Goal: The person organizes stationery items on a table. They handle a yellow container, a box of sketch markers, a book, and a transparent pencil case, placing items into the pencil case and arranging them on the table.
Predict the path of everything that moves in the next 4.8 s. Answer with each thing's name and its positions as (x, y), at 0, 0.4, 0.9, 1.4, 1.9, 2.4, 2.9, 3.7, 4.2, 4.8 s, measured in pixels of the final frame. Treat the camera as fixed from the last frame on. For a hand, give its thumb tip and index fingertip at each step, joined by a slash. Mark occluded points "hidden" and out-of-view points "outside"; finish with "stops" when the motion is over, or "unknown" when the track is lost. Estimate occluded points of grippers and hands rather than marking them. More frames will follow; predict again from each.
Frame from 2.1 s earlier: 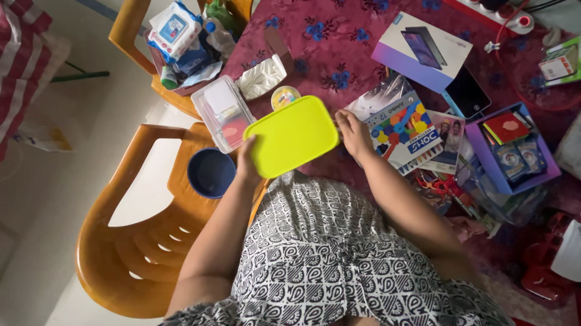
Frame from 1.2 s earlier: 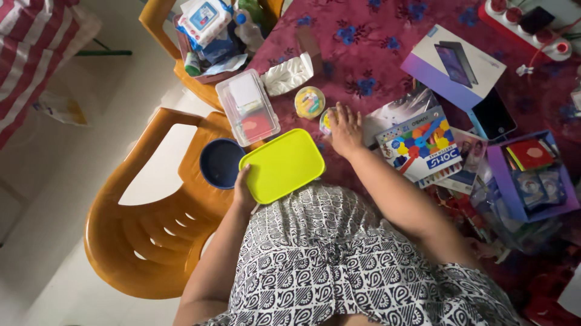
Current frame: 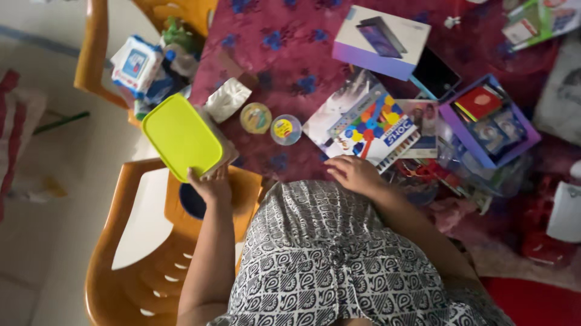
yellow plastic lid: (182, 137) (189, 140) (211, 140) stops
translucent stationery container: (194, 140) (199, 143) (218, 144) stops
DOMS sketch marker box: (374, 129) (374, 129) (379, 134) (377, 140) (398, 145) (418, 168) (411, 176) (411, 135) (405, 162) (392, 137)
left hand: (187, 170)/(200, 162) (198, 171)/(213, 169) (320, 149)/(318, 140) (339, 143)/(333, 133) (352, 173)/(359, 159) (361, 182)/(373, 174) (358, 191)/(368, 175) (352, 165)/(363, 146) (356, 187)/(366, 172) (340, 170)/(349, 151)
right hand: (330, 171)/(327, 162) (338, 169)/(337, 162) (382, 157)/(386, 154) (377, 167)/(391, 160) (398, 145)/(435, 126) (341, 192)/(341, 137) (381, 129)/(401, 88) (403, 170)/(409, 156) (385, 154)/(430, 125) (339, 197)/(341, 157)

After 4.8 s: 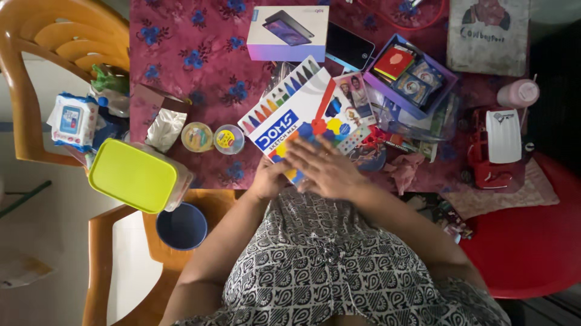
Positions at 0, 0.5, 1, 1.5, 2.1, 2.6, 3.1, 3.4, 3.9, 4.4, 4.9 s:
DOMS sketch marker box: (304, 122) (305, 132) (313, 126) (329, 146) (331, 151) (326, 128) (270, 124) (287, 130) (277, 149) (292, 143) (248, 144)
illustrated DOMS book: (343, 101) (343, 101) (343, 101) (343, 101) (343, 101) (343, 101) (343, 101) (343, 101) (343, 101) (343, 101) (329, 105)
left hand: (290, 163)/(294, 143) (292, 171)/(297, 152) (293, 138)/(303, 128) (290, 146)/(310, 139) (297, 148)/(314, 147) (270, 137)/(292, 118) (220, 130)/(247, 113) (236, 128)/(260, 118) (319, 163)/(308, 126) (258, 157)/(248, 139) (222, 168)/(220, 151)
right hand: (296, 189)/(287, 151) (355, 136)/(359, 114) (328, 162)/(321, 147) (313, 156)/(328, 110) (342, 116)/(370, 86) (282, 186)/(282, 133) (320, 155)/(318, 123) (356, 124)/(333, 109) (316, 147)/(313, 127) (338, 127)/(318, 128) (334, 141)/(330, 112)

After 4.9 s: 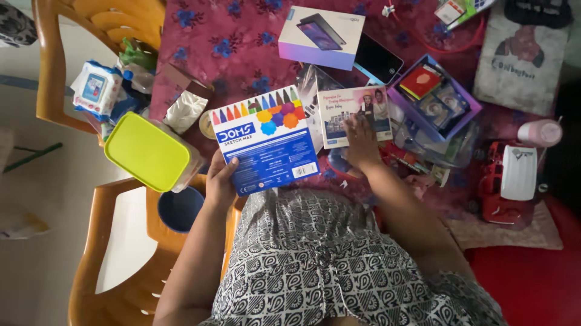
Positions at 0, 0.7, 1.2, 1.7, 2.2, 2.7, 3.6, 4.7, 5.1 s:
DOMS sketch marker box: (264, 140) (281, 126) (311, 136) (324, 134) (326, 143) stops
illustrated DOMS book: (355, 116) (374, 91) (430, 102) (414, 114) (370, 117) (352, 130) (340, 136) (321, 145) (324, 86)
left hand: (235, 161)/(235, 143) (259, 160)/(254, 145) (287, 159)/(296, 145) (309, 160)/(318, 153) (317, 179)/(320, 141) (311, 144)/(314, 129) (292, 122)/(302, 115) (292, 124)/(291, 119) (268, 92)/(274, 95)
right hand: (346, 149)/(346, 121) (398, 107)/(400, 99) (462, 118)/(462, 104) (445, 136)/(445, 124) (392, 144)/(397, 124) (372, 142)/(399, 121) (390, 129)/(381, 116) (356, 146)/(358, 132) (335, 144)/(338, 137)

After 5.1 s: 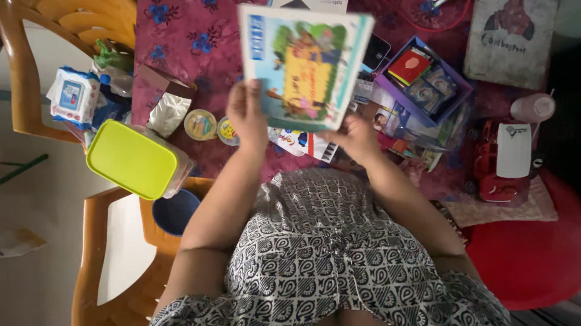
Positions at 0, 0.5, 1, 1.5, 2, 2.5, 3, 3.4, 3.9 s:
DOMS sketch marker box: (304, 142) (304, 142) (304, 142) (311, 111) (243, 103) (136, 148) (138, 152) stops
illustrated DOMS book: (304, 69) (308, 109) (311, 111) (313, 115) (257, 111) (128, 158) (128, 160) (136, 162) (129, 160)
slim silver pen: hidden hidden hidden hidden hidden (314, 85) (314, 89) (323, 89) (332, 101)
left hand: (252, 83)/(259, 85) (276, 104)/(270, 99) (289, 107)/(278, 97) (300, 113)/(285, 107) (248, 125)/(240, 115) (135, 186)/(132, 187) (134, 183)/(136, 187) (143, 183)/(132, 192) (134, 180)/(127, 190)
right hand: (324, 132)/(327, 125) (337, 119)/(333, 119) (329, 129)/(340, 118) (335, 132)/(346, 123) (329, 107)/(334, 100) (318, 113)/(330, 95) (314, 112)/(321, 99) (326, 108)/(329, 104) (329, 121)/(330, 120)

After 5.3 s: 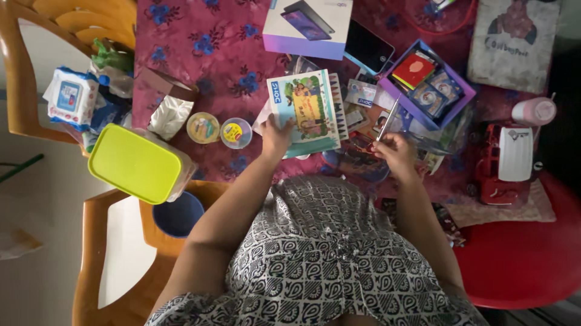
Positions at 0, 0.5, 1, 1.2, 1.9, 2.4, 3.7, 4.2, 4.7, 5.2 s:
yellow plastic lid: (135, 164) (141, 159) (144, 168) (145, 169) (218, 142) (307, 114) (321, 114) (320, 110) (316, 115) (285, 128)
translucent stationery container: (148, 166) (152, 161) (154, 170) (155, 171) (219, 145) (308, 118) (318, 119) (318, 117) (318, 120) (321, 113)
slim silver pen: (388, 121) (338, 120) (329, 127) (353, 111) (396, 132) (383, 139) hidden hidden (364, 125) (348, 118)
left hand: (291, 123)/(273, 114) (167, 160)/(137, 168) (136, 188)/(149, 191) (134, 192)/(148, 197) (183, 151)/(180, 152) (277, 111)/(268, 115) (316, 167)/(286, 111) (329, 160)/(287, 108) (322, 163)/(280, 118) (309, 170)/(268, 128)
right hand: (378, 142)/(380, 140) (351, 136)/(352, 132) (357, 116)/(353, 117) (384, 101)/(376, 109) (425, 96)/(417, 103) (386, 107)/(374, 119) (341, 100)/(362, 82) (335, 101)/(344, 88) (361, 76)/(352, 91) (358, 77)/(350, 87)

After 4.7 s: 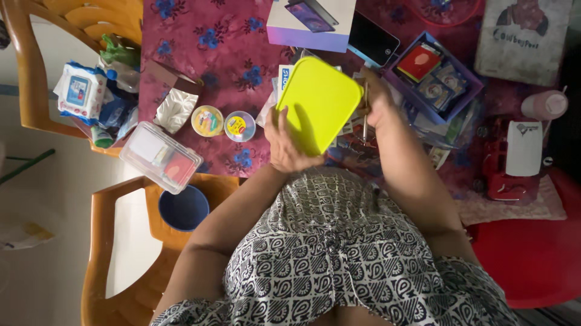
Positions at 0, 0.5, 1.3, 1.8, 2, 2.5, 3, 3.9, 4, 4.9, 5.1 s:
yellow plastic lid: (318, 105) (286, 118) (288, 109) (313, 114) (307, 112) (287, 103) (270, 94) (278, 106) (276, 108) (281, 104) (281, 101)
translucent stationery container: (320, 109) (322, 102) (347, 87) stops
slim silver pen: (366, 116) (350, 109) hidden hidden hidden hidden hidden hidden hidden hidden hidden
small white and blue DOMS packet: (364, 83) (364, 83) (364, 83) (364, 83) (365, 75) (387, 109) (361, 96) (315, 113) stops
small black packet: (385, 62) (385, 62) (385, 62) (385, 62) (385, 62) (385, 62) (385, 62) (385, 62) (385, 62) (400, 67) (445, 46)
left hand: (323, 154)/(281, 109) (310, 161)/(269, 118) (303, 157)/(269, 109) (305, 161)/(287, 109) (305, 161)/(282, 109) (299, 154)/(263, 104) (292, 152)/(255, 99) (294, 161)/(257, 110) (293, 163)/(257, 111) (297, 158)/(261, 108) (297, 157)/(261, 105)
right hand: (364, 66)/(355, 81) (361, 67)/(353, 78) (385, 82)/(387, 80) (368, 88)/(367, 71) (366, 89)/(371, 66) (396, 111)/(402, 103) (367, 99)/(361, 82) (354, 82)/(356, 68) (387, 57)/(390, 52) (382, 92)/(394, 58) (417, 68)/(439, 38)

